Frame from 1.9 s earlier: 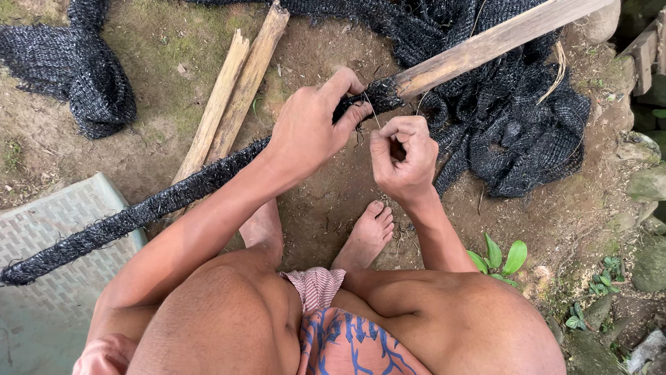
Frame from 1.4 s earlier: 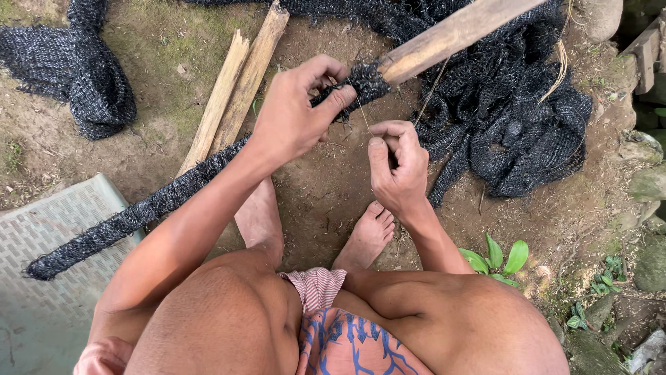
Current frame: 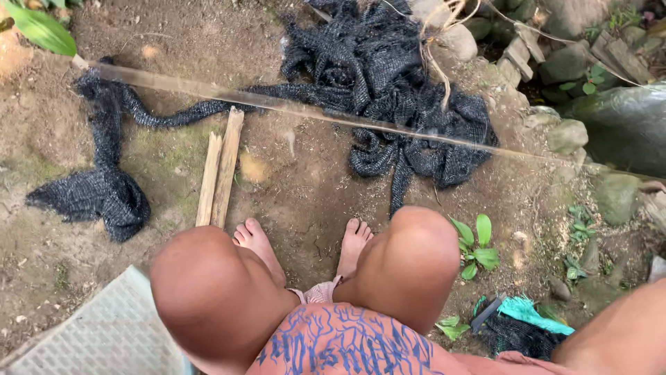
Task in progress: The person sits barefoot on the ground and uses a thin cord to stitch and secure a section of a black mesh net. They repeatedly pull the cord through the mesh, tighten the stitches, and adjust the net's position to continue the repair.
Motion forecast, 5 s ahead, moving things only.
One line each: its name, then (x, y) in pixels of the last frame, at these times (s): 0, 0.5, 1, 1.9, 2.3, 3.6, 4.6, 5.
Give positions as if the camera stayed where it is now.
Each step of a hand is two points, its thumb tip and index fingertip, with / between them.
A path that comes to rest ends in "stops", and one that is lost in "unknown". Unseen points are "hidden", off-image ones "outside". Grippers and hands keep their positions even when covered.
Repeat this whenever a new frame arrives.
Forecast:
bamboo stick wrapped in black mesh: hidden hidden (154, 2) (222, 111) (216, 109) (241, 76) (244, 51) (233, 50)
thin tan cord: (333, 118) (350, 226) (439, 203) (351, 195) (372, 184) (365, 180) (370, 176) (359, 178)
left hand: (77, 51)/(81, 48) (130, 27)/(136, 21) outside (208, 71)/(237, 68) (201, 61)/(224, 65) (234, 51)/(223, 16) (261, 41)/(254, 18) (252, 32)/(269, 31)
right hand: (642, 187)/(647, 183) (587, 288)/(604, 270) (280, 45)/(259, 14) (262, 88)/(267, 56) (258, 83)/(260, 80) (270, 45)/(262, 39) (289, 30)/(285, 42) (292, 42)/(289, 45)

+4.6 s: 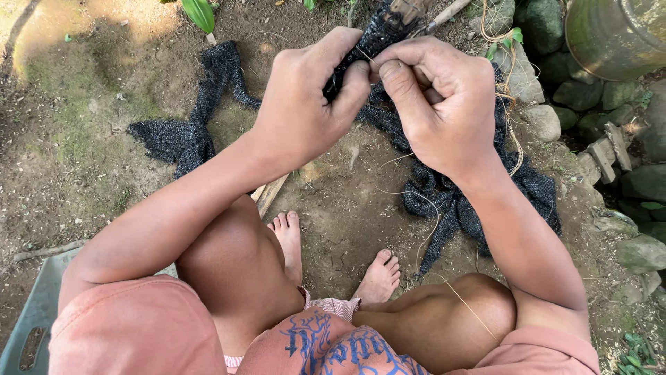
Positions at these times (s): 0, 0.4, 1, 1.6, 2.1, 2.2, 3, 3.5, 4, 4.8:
bamboo stick wrapped in black mesh: (349, 68) (341, 65) (341, 65) (357, 96) (345, 113) (346, 116) (349, 71) (347, 55) (359, 80) (348, 70)
thin tan cord: (411, 194) (401, 191) (433, 214) (401, 185) (390, 205) (390, 208) (446, 226) (368, 223) (410, 214) (418, 235)
left hand: (363, 64)/(364, 47) (360, 56)/(371, 59) (356, 55)/(369, 58) (359, 70)/(366, 74) (357, 78)/(352, 68) (360, 80)/(355, 73) (366, 68)/(356, 46) (355, 47)/(342, 43) (358, 58)/(348, 48) (358, 72)/(357, 77)
right hand: (386, 63)/(380, 70) (386, 71)/(383, 72) (389, 79)/(397, 82) (392, 90)/(400, 66) (385, 91)/(397, 50) (383, 95)/(391, 49) (391, 64)/(392, 58) (394, 63)/(390, 55) (391, 65)/(399, 45) (380, 66)/(391, 47)

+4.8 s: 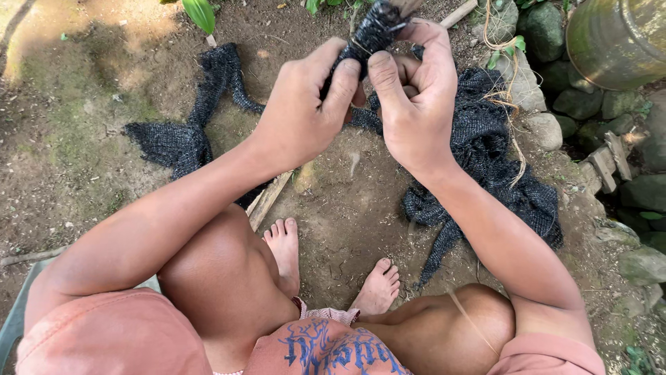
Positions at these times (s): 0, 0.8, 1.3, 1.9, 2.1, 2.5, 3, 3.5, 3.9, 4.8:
bamboo stick wrapped in black mesh: (343, 63) (347, 57) (339, 80) (337, 76) (335, 90) (331, 94) (331, 62) (334, 63) (329, 68) (348, 82)
thin tan cord: (416, 245) (416, 254) (394, 221) (406, 218) (401, 215) (395, 219) (418, 226) (418, 227) (419, 227) (409, 229)
left hand: (354, 65)/(353, 71) (346, 47)/(352, 74) (337, 42)/(352, 78) (336, 37)/(355, 78) (335, 52)/(354, 96) (349, 69)/(359, 75) (359, 58)/(362, 55) (361, 56)/(370, 52) (358, 59)/(366, 57) (366, 91)/(355, 67)
right hand: (378, 59)/(390, 39) (387, 62)/(387, 50) (394, 62)/(392, 59) (402, 58)/(400, 61) (389, 58)/(386, 47) (373, 58)/(373, 46) (386, 56)/(386, 62) (393, 54)/(392, 64) (392, 59)/(392, 69) (373, 65)/(372, 35)

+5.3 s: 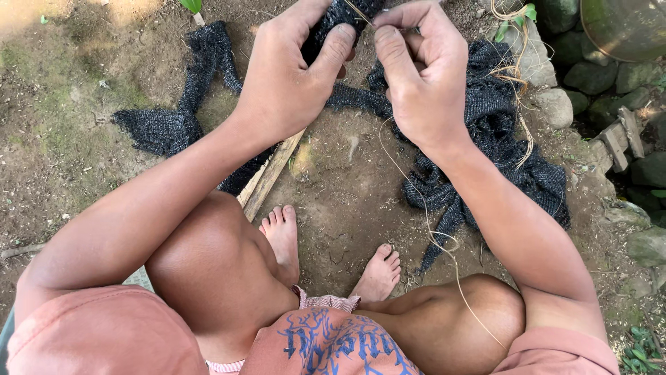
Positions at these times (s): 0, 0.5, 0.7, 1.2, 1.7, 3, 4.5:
bamboo stick wrapped in black mesh: (321, 36) (319, 39) (319, 39) (330, 74) (334, 63) (348, 50) (332, 53)
thin tan cord: (421, 198) (424, 200) (428, 200) (424, 203) (424, 202) (426, 206) (404, 210)
left hand: (349, 29)/outside (347, 30)/(360, 5) (350, 28)/(360, 8) (344, 39)/(359, 52) (352, 63)/(350, 60) (336, 27)/(355, 44) (342, 48)/(352, 55)
right hand: (383, 28)/(382, 27) (382, 27)/(378, 29) (383, 25)/(380, 24) (375, 45)/(375, 12) (366, 47)/(366, 32) (379, 32)/(378, 37) (369, 44)/(355, 35)

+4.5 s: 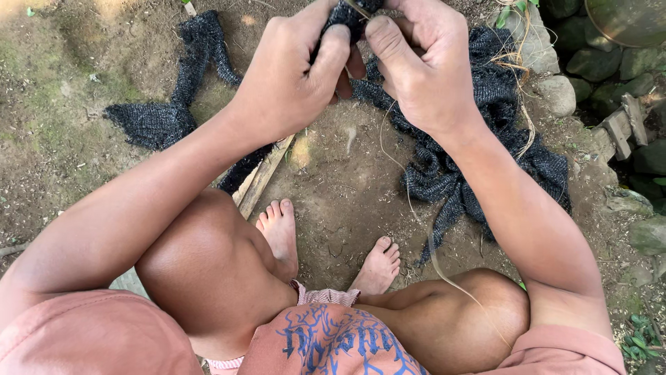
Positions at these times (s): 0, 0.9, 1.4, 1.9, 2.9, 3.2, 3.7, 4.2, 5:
bamboo stick wrapped in black mesh: (333, 31) (348, 31) (343, 35) (323, 54) (328, 30) (320, 16) outside outside (312, 56)
thin tan cord: (411, 203) (414, 202) (410, 203) (414, 209) (434, 205) (440, 201) (452, 193) (451, 189) (434, 189)
left hand: (344, 25)/(355, 34) (337, 5)/(353, 43) (331, 7)/(351, 35) (320, 10)/(341, 46) (356, 28)/(346, 32) outside/(357, 9) outside/(365, 2) outside/(364, 4) outside/(343, 28)
right hand: (374, 21)/(358, 11) (379, 7)/(364, 10) (377, 13)/(362, 31) (371, 18)/(358, 38) (367, 1)/(357, 27) outside/(372, 25) outside outside/(384, 4) outside/(370, 38)

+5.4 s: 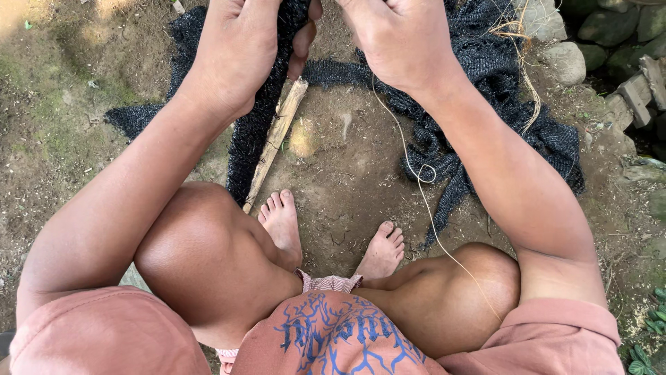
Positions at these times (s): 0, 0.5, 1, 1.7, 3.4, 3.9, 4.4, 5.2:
bamboo stick wrapped in black mesh: (276, 68) (275, 72) (273, 76) (264, 77) (261, 91) (257, 80) (257, 84) (246, 74)
left hand: outside/(316, 7) outside/(310, 18) outside/(309, 14) outside/(298, 17) outside/(312, 14) outside/(304, 5) stops
right hand: outside/(349, 30) outside/(349, 17) outside/(342, 14) outside/(334, 27) unknown

